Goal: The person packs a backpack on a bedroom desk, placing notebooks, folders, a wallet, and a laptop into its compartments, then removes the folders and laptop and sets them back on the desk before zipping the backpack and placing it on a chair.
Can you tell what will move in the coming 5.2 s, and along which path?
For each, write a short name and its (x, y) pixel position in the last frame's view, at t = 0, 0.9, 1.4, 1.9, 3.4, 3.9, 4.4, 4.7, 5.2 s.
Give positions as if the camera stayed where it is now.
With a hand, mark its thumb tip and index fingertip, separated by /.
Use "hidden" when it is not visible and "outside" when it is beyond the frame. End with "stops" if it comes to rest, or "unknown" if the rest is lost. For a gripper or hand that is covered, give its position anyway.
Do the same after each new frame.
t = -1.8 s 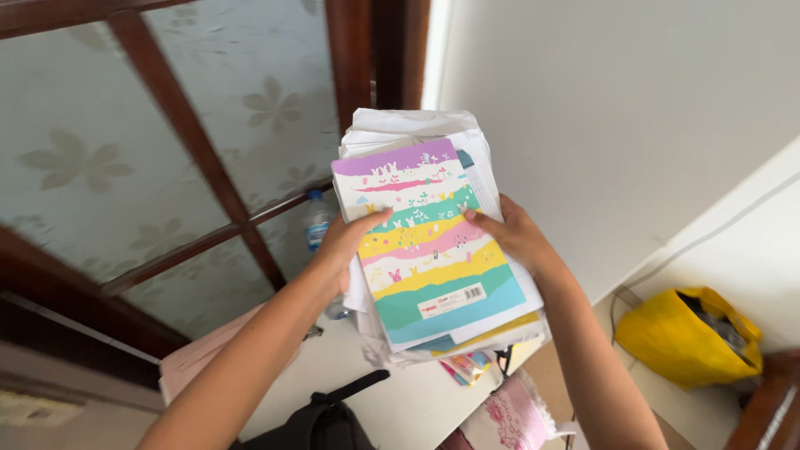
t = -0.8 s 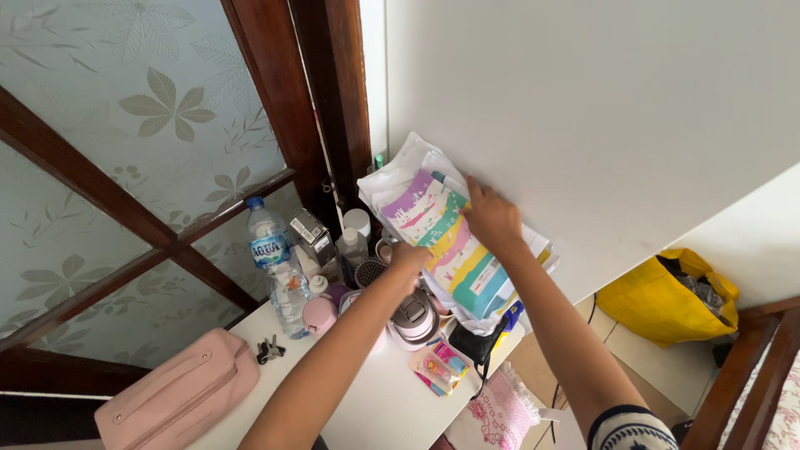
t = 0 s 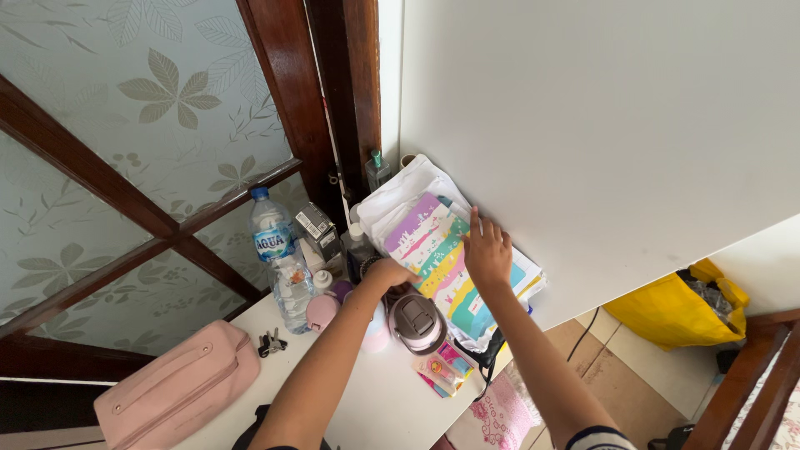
black backpack: (256, 432) (256, 432) (256, 432) (256, 432) (238, 437) outside outside outside (247, 447)
red and black clipboard: hidden hidden hidden hidden outside outside outside (227, 441) outside
left hand: (426, 281)/(413, 277) (386, 262)/(369, 248) (212, 294)/(182, 244) outside outside outside outside outside outside
right hand: (464, 238)/(476, 209) (454, 257)/(465, 229) (300, 263)/(303, 223) outside (299, 340)/(294, 324) (221, 348)/(230, 305) outside (271, 425)/(264, 401) outside

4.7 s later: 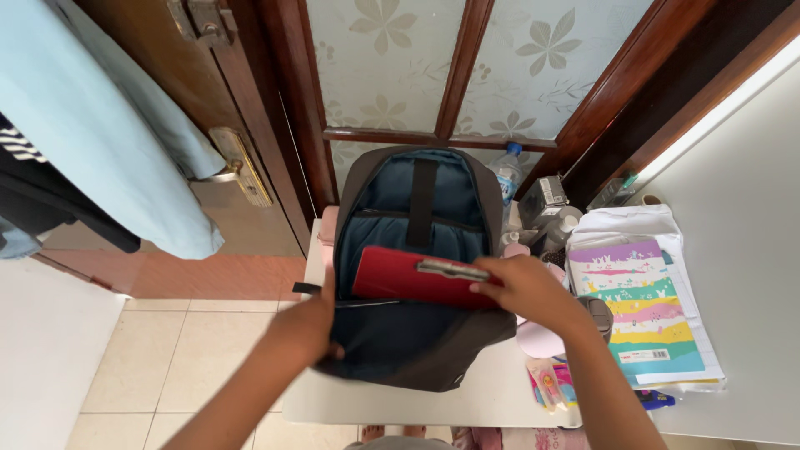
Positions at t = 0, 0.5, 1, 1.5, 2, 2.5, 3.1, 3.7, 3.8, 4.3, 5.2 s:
black backpack: (412, 273) (412, 299) (405, 340) (410, 362) (410, 349) (403, 343) (399, 343) (395, 346) (394, 345) (389, 345) (384, 349)
red and black clipboard: (419, 280) (413, 299) (402, 382) (579, 404) outside (694, 269) (658, 291) (653, 311) (651, 315) (636, 314) (673, 298)
left hand: (338, 359)/(326, 268) (330, 425)/(330, 371) (298, 264)/(303, 261) (422, 336)/(469, 285) (430, 329)/(477, 270) (427, 320)/(462, 268) (429, 322)/(462, 272) stops
right hand: (471, 288)/(472, 272) (465, 310)/(465, 295) (467, 400)/(460, 383) outside/(750, 449) outside (694, 347)/(713, 348) (649, 362)/(668, 367) (645, 380)/(652, 390) (644, 387)/(651, 396) (618, 379)/(647, 416) (682, 373)/(700, 386)

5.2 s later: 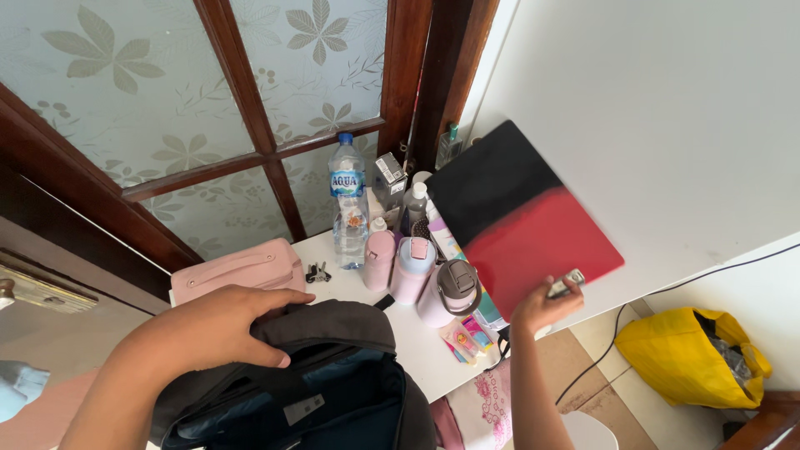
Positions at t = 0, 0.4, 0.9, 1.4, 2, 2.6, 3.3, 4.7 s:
black backpack: (304, 385) (302, 385) (333, 391) (333, 391) (333, 391) (333, 391) (347, 417) (359, 362)
red and black clipboard: (521, 219) (494, 214) (492, 214) (491, 216) (498, 212) stops
left hand: (289, 370)/(314, 298) (291, 370)/(314, 297) (336, 346)/(345, 265) (438, 220)/(458, 180) (362, 205)/(372, 156) outside/(214, 390) outside/(275, 405) (239, 363)/(243, 345)
right hand: (550, 277)/(565, 282) (519, 268)/(551, 261) (505, 236)/(530, 216) (499, 207)/(521, 186) (424, 187)/(433, 156) (400, 398)/(339, 381) (386, 409)/(302, 354) (322, 361)/(289, 359)

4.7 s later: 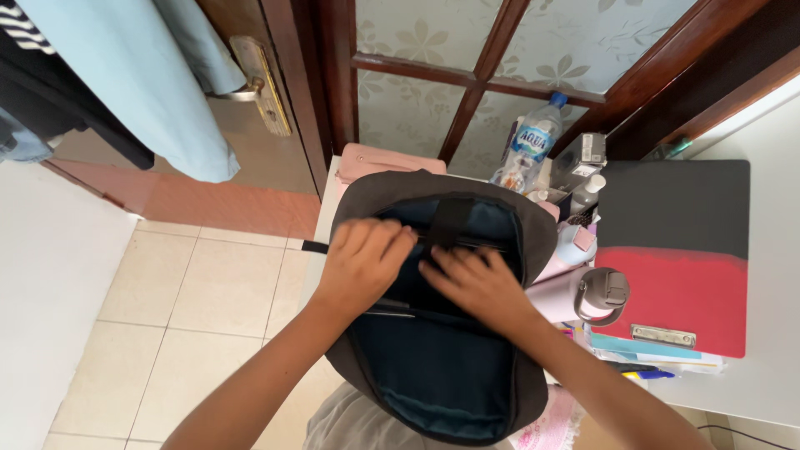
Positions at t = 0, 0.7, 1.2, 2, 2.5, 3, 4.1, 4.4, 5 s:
black backpack: (438, 306) (436, 313) (433, 297) (432, 303) (438, 300) (431, 310) (438, 313) (448, 260) (448, 260)
gray Lenovo laptop: hidden hidden (442, 237) (442, 237) (421, 266) (417, 282) (441, 283) (453, 246) (472, 210)
left hand: (404, 243)/(414, 230) (403, 251)/(405, 244) (405, 273)/(411, 265) (414, 327)/(397, 318) (385, 261)/(389, 247) (372, 281)/(384, 279) (385, 282)/(390, 270) (389, 255)/(394, 229) (400, 238)/(395, 211)
right hand: (455, 284)/(432, 265) (450, 253)/(452, 252) (545, 166)/(550, 160) (458, 262)/(438, 231) (468, 285)/(466, 266) (450, 290)/(436, 248) (498, 308)/(492, 297) (506, 273)/(506, 245) (570, 202)/(649, 184)

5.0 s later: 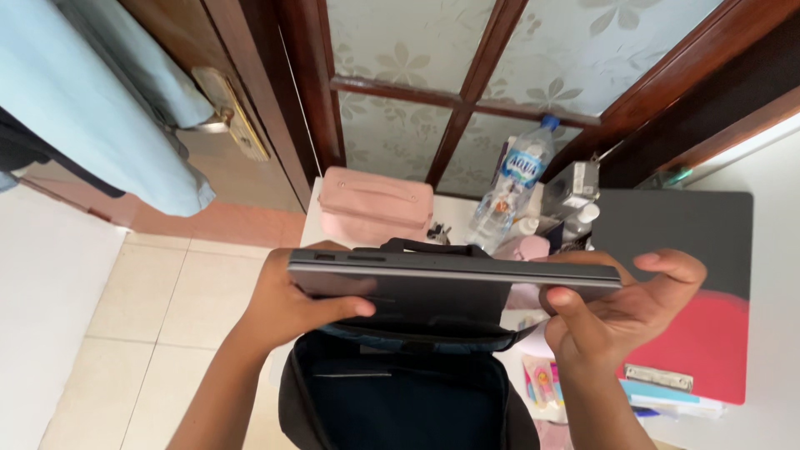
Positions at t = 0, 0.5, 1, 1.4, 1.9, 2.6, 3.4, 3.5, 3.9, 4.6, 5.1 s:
black backpack: (406, 369) (406, 369) (415, 368) (417, 352) (411, 341) (398, 429) stops
gray Lenovo laptop: (444, 288) (474, 329) (467, 281) (472, 273) (394, 220) (304, 227) (448, 156) (444, 157) (345, 178) (144, 208) (41, 360)
left hand: (369, 307)/(363, 276) (404, 345)/(406, 308) (402, 303)/(384, 278) (392, 299)/(372, 270) (220, 302)/(188, 253) outside (324, 277)/(313, 211) (319, 278)/(313, 226) (250, 279)/(252, 235) (107, 324)/(118, 281) outside/(40, 444)
right hand: (553, 282)/(642, 265) (513, 327)/(564, 331) (449, 429)/(423, 335) (437, 391)/(416, 311) (505, 362)/(485, 273) (565, 368)/(591, 250) (583, 254)/(592, 212) (579, 253)/(585, 211) (541, 294)/(559, 217) (497, 373)/(486, 339) (409, 369)/(388, 327)

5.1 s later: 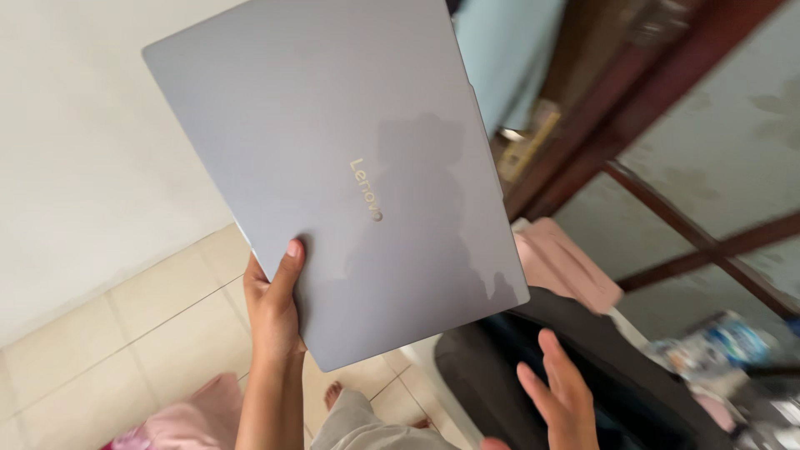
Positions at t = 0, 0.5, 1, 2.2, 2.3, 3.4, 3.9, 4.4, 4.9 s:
gray Lenovo laptop: (355, 183) (196, 186) (51, 203) outside outside outside outside outside outside
left hand: (294, 243)/(294, 227) (142, 247)/(156, 237) (3, 255)/(23, 251) outside outside outside outside outside unknown
right hand: (510, 408)/(523, 359) (302, 185)/(308, 160) (97, 165)/(120, 152) outside outside outside outside outside outside

